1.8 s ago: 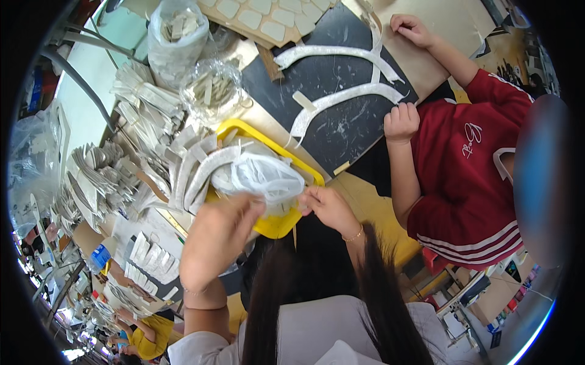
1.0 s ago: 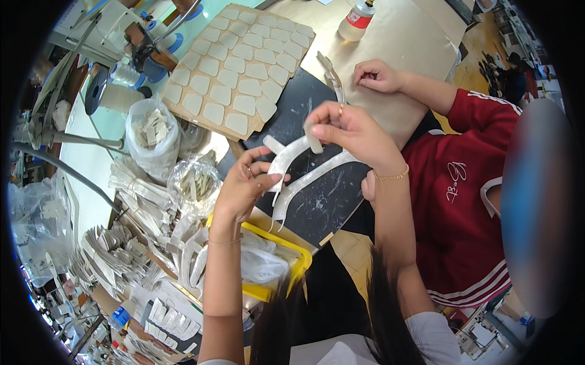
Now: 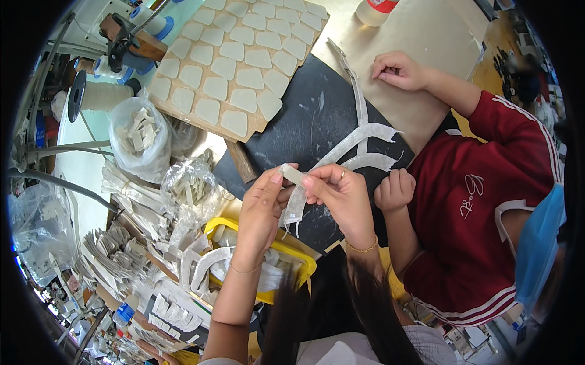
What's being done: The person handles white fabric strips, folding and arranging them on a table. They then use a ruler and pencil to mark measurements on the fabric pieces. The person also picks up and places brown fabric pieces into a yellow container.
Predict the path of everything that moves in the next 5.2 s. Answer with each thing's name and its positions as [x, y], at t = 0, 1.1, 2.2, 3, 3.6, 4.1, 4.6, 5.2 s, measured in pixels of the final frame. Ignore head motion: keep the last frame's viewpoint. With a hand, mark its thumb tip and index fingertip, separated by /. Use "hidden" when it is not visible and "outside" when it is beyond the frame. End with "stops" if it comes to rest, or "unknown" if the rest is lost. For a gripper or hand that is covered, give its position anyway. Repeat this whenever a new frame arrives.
white curved sandal strap: [336, 152] [333, 153] [334, 155] [335, 154] [334, 154] [333, 156] [322, 146] [322, 146]
small beige fabric patch: [292, 174] [289, 174] [296, 178] [295, 178] [295, 178] [289, 177] [280, 169] [280, 169]
left hand: [274, 173]/[293, 165] [287, 177]/[292, 170] [282, 170]/[292, 173] [283, 172]/[293, 175] [282, 173]/[292, 175] [298, 175]/[299, 175] [297, 243]/[217, 197] [198, 258]/[190, 256]
right hand: [304, 178]/[303, 178] [298, 177]/[300, 179] [316, 186]/[320, 182] [302, 187]/[303, 190] [305, 185]/[303, 189] [306, 185]/[303, 184] [330, 197]/[333, 196] [217, 256]/[215, 245]

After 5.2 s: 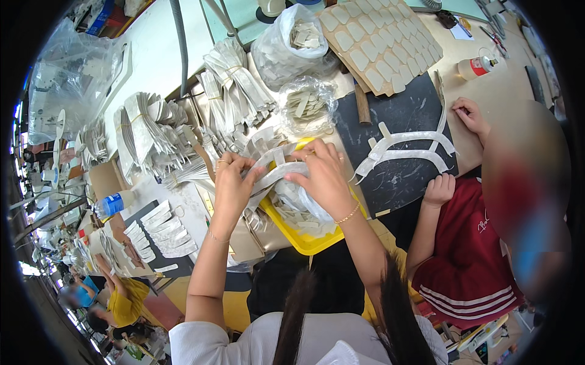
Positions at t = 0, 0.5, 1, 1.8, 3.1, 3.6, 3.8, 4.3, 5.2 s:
white curved sandal strap: [399, 138] [399, 138] [399, 138] [399, 138] [407, 137] [395, 154] [368, 197] [450, 195] [385, 208]
white curved sandal strap: [400, 154] [400, 154] [400, 154] [400, 154] [405, 150] [395, 164] [369, 207] [451, 204] [388, 212]
pair of white buckled sandal straps: [274, 173] [257, 171] [145, 224] [430, 182] [495, 193] [471, 128] [450, 121] [472, 136] [472, 136]
left hand: [262, 170]/[252, 165] [242, 189]/[242, 176] [137, 246]/[141, 240] [385, 181]/[378, 159] [385, 159]/[384, 140] [395, 175]/[385, 165] [369, 203]/[361, 206] [430, 224]/[432, 213] [367, 221]/[362, 200]
right hand: [293, 172]/[298, 160] [272, 172]/[282, 157] [234, 199]/[222, 180] [425, 206]/[424, 124] [495, 200]/[491, 177] [505, 111]/[495, 103] [470, 103]/[467, 103] [479, 181]/[467, 180] [385, 200]/[378, 193]

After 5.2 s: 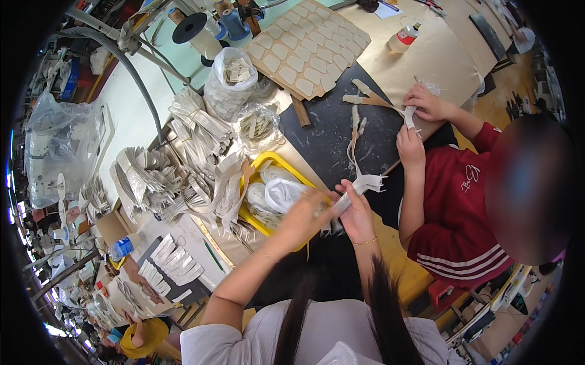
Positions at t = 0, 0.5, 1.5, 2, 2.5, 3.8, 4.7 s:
white curved sandal strap: [350, 193] [344, 187] [333, 197] stops
white curved sandal strap: [354, 196] [346, 192] [335, 201] stops
bundle of white brown-backed straps: [229, 190] [229, 190] [229, 190] [229, 190] [233, 190] [225, 185] [154, 211]
left hand: [332, 208]/[324, 191] [244, 134]/[240, 118] [252, 140]/[244, 119] [202, 184]/[194, 181] [226, 197]/[221, 195] [223, 207]/[227, 192] [135, 224]/[140, 210]
right hand: [349, 187]/[342, 182] [336, 193]/[336, 190] [352, 156]/[322, 151] [276, 198]/[276, 200] [242, 189]/[248, 189] [260, 204]/[260, 191] [230, 226]/[227, 220]

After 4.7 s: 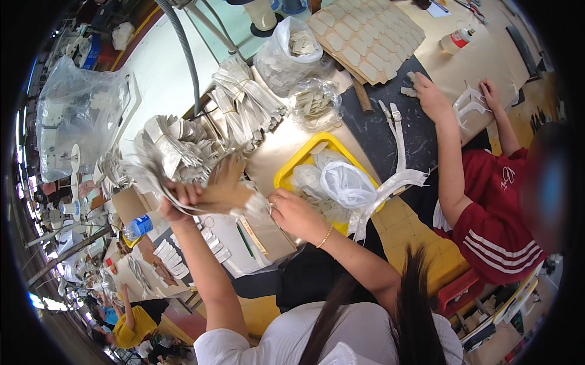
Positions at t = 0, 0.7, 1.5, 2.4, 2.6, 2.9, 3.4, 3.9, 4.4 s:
white curved sandal strap: [382, 190] [382, 190] [386, 178] [377, 193] [381, 198] [400, 194] [471, 139] [488, 0] [479, 47]
white curved sandal strap: [385, 193] [385, 193] [388, 185] [380, 206] [383, 207] [401, 205] [479, 154] [501, 15] [484, 57]
bundle of white brown-backed straps: [187, 187] [119, 178] [126, 243] [141, 254] [140, 258] [135, 259] [129, 235] [121, 197] [147, 193]
left hand: [163, 201]/[171, 185] [71, 217]/[62, 188] [98, 266]/[81, 228] [116, 264]/[104, 231] [118, 266]/[106, 233] [118, 264]/[108, 230] [117, 239]/[111, 200] [116, 208]/[126, 201] [123, 197]/[126, 179]
right hand: [273, 209]/[269, 203] [323, 232]/[318, 219] [393, 174]/[395, 173] [389, 189]/[389, 185] [392, 194]/[397, 181] [402, 200]/[408, 180] [485, 147]/[487, 119] unknown

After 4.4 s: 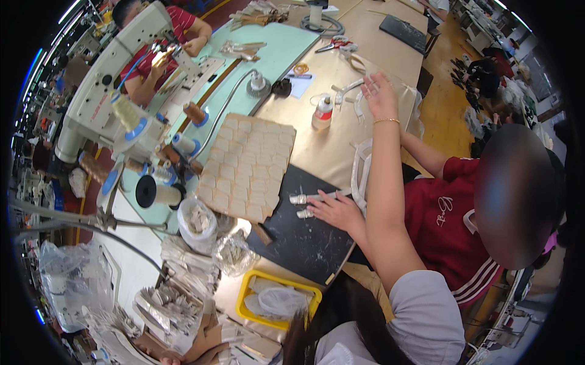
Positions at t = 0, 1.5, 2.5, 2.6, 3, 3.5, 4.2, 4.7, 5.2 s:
bundle of white brown-backed straps: [160, 349] outside [282, 338] [285, 338] [279, 351] [221, 343] [178, 350] [184, 361] [183, 364]
left hand: [148, 354]/[144, 342] [170, 316]/[180, 293] [240, 337]/[256, 307] [222, 341]/[249, 309] [277, 363]/[242, 329] [213, 357]/[204, 337] outside outside outside
right hand: [376, 73]/[378, 72] outside/[236, 332] [281, 325]/[271, 304] [287, 320]/[281, 299] [286, 331]/[284, 309] [249, 340]/[236, 318] [259, 252]/[240, 242] [259, 256]/[242, 245] [285, 301]/[281, 290]

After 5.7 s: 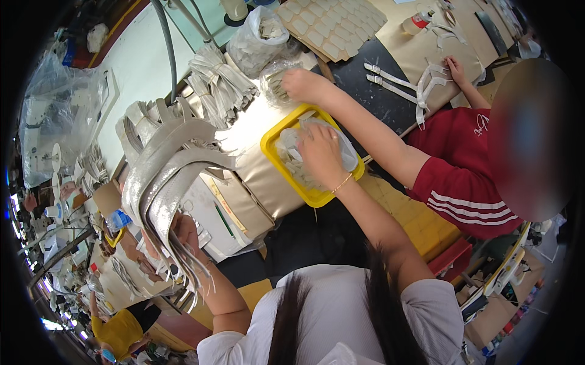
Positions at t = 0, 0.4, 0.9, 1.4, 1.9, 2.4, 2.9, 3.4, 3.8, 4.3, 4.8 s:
bundle of white brown-backed straps: [163, 178] [161, 180] [180, 178] [274, 158] [289, 124] [295, 116] stops
left hand: [151, 241]/[145, 213] [148, 247]/[149, 221] [155, 213]/[144, 176] [232, 184]/[197, 147] [253, 140]/[228, 112] [252, 131]/[248, 125] [244, 143]/[232, 142] [228, 168]/[205, 152] [229, 161]/[207, 142] [255, 116]/[235, 93] [302, 92]/[287, 69]
right hand: [299, 148]/[300, 136] [304, 128]/[304, 127] [263, 140]/[242, 168] [364, 113]/[326, 105] [338, 100]/[333, 100] [348, 125]/[357, 111] [354, 130]/[357, 113] [338, 152]/[339, 132] [424, 102]/[431, 93] [446, 85]/[454, 73] [401, 55]/[420, 65]

